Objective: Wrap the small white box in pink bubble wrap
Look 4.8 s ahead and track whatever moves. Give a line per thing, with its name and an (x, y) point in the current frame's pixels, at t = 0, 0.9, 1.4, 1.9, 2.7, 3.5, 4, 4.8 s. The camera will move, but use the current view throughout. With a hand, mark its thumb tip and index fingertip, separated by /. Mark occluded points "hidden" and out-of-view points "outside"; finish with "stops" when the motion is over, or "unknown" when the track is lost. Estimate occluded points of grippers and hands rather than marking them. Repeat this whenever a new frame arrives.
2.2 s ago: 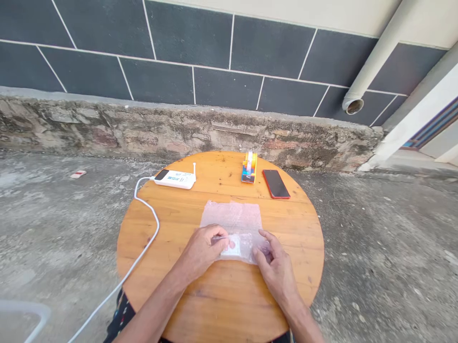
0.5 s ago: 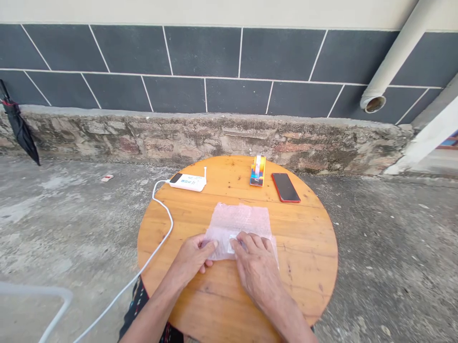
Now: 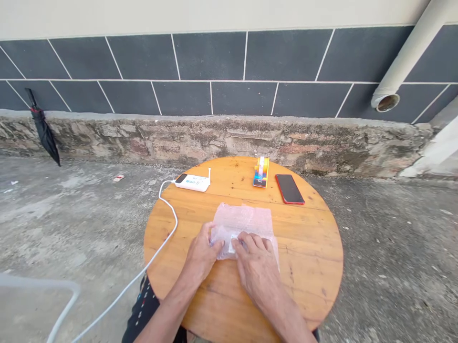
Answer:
small white box: (234, 245) (232, 245) (235, 245) (239, 245) (237, 244) (240, 245) (241, 247) (243, 246)
left hand: (221, 240)/(217, 227) (224, 243)/(220, 250) (229, 248)/(227, 254) (227, 251)/(235, 254) (225, 249)/(228, 248) (230, 256)/(240, 255) (232, 255)/(244, 250) (232, 254)/(245, 253)
right hand: (243, 253)/(233, 245) (243, 254)/(233, 246) (243, 254)/(232, 248) (243, 252)/(235, 232) (244, 253)/(232, 242) (248, 257)/(239, 234) (248, 257)/(238, 237) (258, 257)/(249, 254)

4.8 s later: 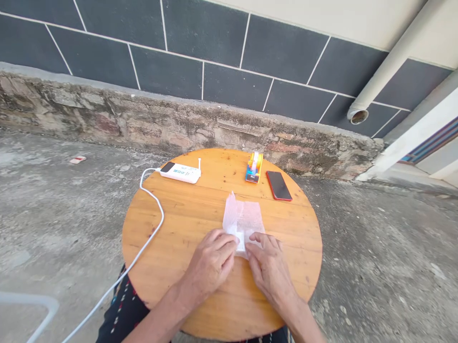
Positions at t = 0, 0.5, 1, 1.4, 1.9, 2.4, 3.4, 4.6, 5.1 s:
pink bubble wrap sheet: (243, 224) (244, 226) (244, 226) (244, 225) (238, 226) (234, 222) (234, 224) (237, 225) (239, 226)
left hand: (229, 249)/(242, 248) (230, 248)/(242, 249) (231, 250)/(241, 252) (232, 251)/(246, 251) (225, 259)/(240, 241) (229, 251)/(240, 255) (227, 251)/(239, 250) (232, 226)/(233, 235) (236, 224)/(233, 231)
right hand: (254, 251)/(244, 248) (275, 251)/(275, 246) (258, 246)/(265, 232) (255, 243)/(262, 228) (249, 242)/(255, 224) (243, 245)/(244, 229) (243, 250)/(238, 235) (245, 250)/(233, 239) (244, 250)/(232, 242)

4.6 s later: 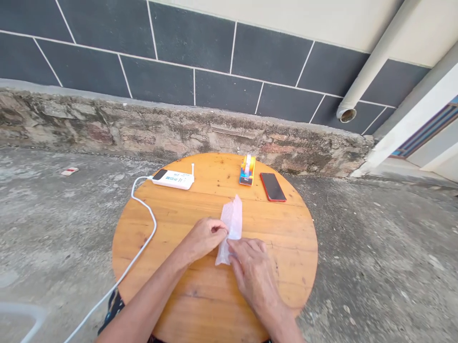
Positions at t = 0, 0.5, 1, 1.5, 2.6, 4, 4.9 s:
left hand: (225, 231)/(227, 240) (230, 229)/(227, 236) (232, 226)/(226, 232) (229, 228)/(224, 233) (225, 227)/(223, 231) (228, 223)/(236, 227) (224, 220)/(234, 215)

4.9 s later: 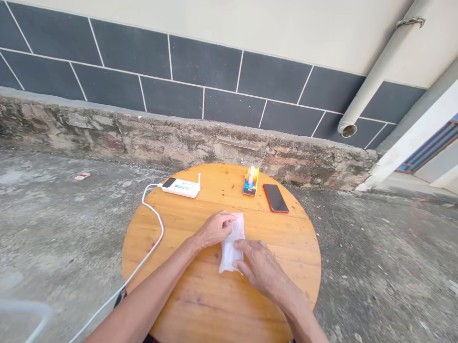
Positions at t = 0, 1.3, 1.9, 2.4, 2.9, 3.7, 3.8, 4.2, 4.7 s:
small white box: hidden (232, 254) (232, 248) (230, 252) (230, 250) (229, 250) (230, 250) (230, 249) (229, 240)
pink bubble wrap sheet: (232, 243) (233, 239) (235, 235) (233, 237) (231, 237) (230, 238) (231, 238) (231, 237) (230, 232)
left hand: (228, 228)/(238, 224) (225, 260)/(242, 250) (228, 253)/(241, 244) (224, 258)/(240, 248) (212, 231)/(220, 231) (222, 234)/(223, 239) (222, 234)/(223, 239) (222, 234)/(224, 237) (221, 230)/(221, 234)
right hand: (239, 262)/(234, 249) (237, 256)/(234, 247) (238, 245)/(234, 245) (235, 270)/(232, 245) (233, 265)/(232, 247) (232, 265)/(233, 246) (233, 266)/(232, 246) (235, 262)/(232, 245) (236, 250)/(238, 242)

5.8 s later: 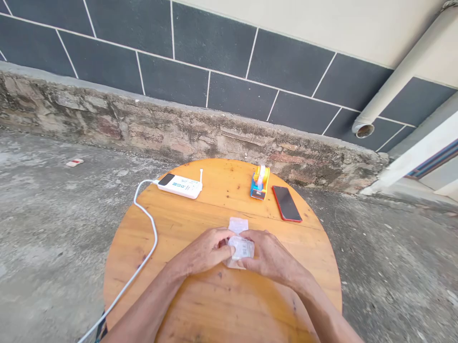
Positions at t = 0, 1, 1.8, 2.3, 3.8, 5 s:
small white box: (241, 249) (242, 240) stops
left hand: (232, 250)/(238, 252) (241, 234)/(242, 230) (239, 234)/(238, 238) (239, 236)/(238, 239) (239, 235)/(240, 235) (238, 236)/(239, 233)
right hand: (243, 262)/(237, 248) (246, 229)/(241, 230) (256, 220)/(252, 223) (247, 228)/(247, 230) (241, 216)/(240, 212) (245, 213)/(244, 210)

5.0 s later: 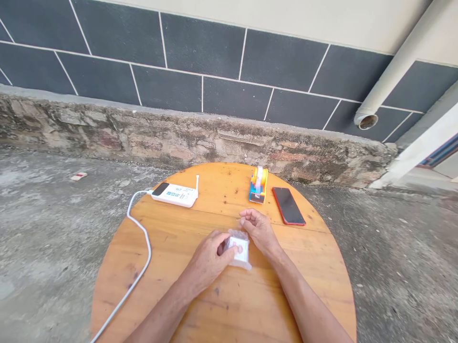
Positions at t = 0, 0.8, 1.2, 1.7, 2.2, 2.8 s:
thin rubber band: (242, 222) (242, 228) (243, 229) (240, 231) (248, 228) (238, 240)
left hand: (234, 247)/(236, 243) (234, 246)/(233, 243) (236, 246)/(235, 245) (235, 245)/(236, 230) (235, 245)/(238, 234) (232, 253)/(239, 236)
right hand: (241, 220)/(241, 216) (242, 227)/(241, 222) (244, 228)/(242, 223) (245, 236)/(238, 229) (257, 232)/(248, 222) (249, 242)/(237, 234)

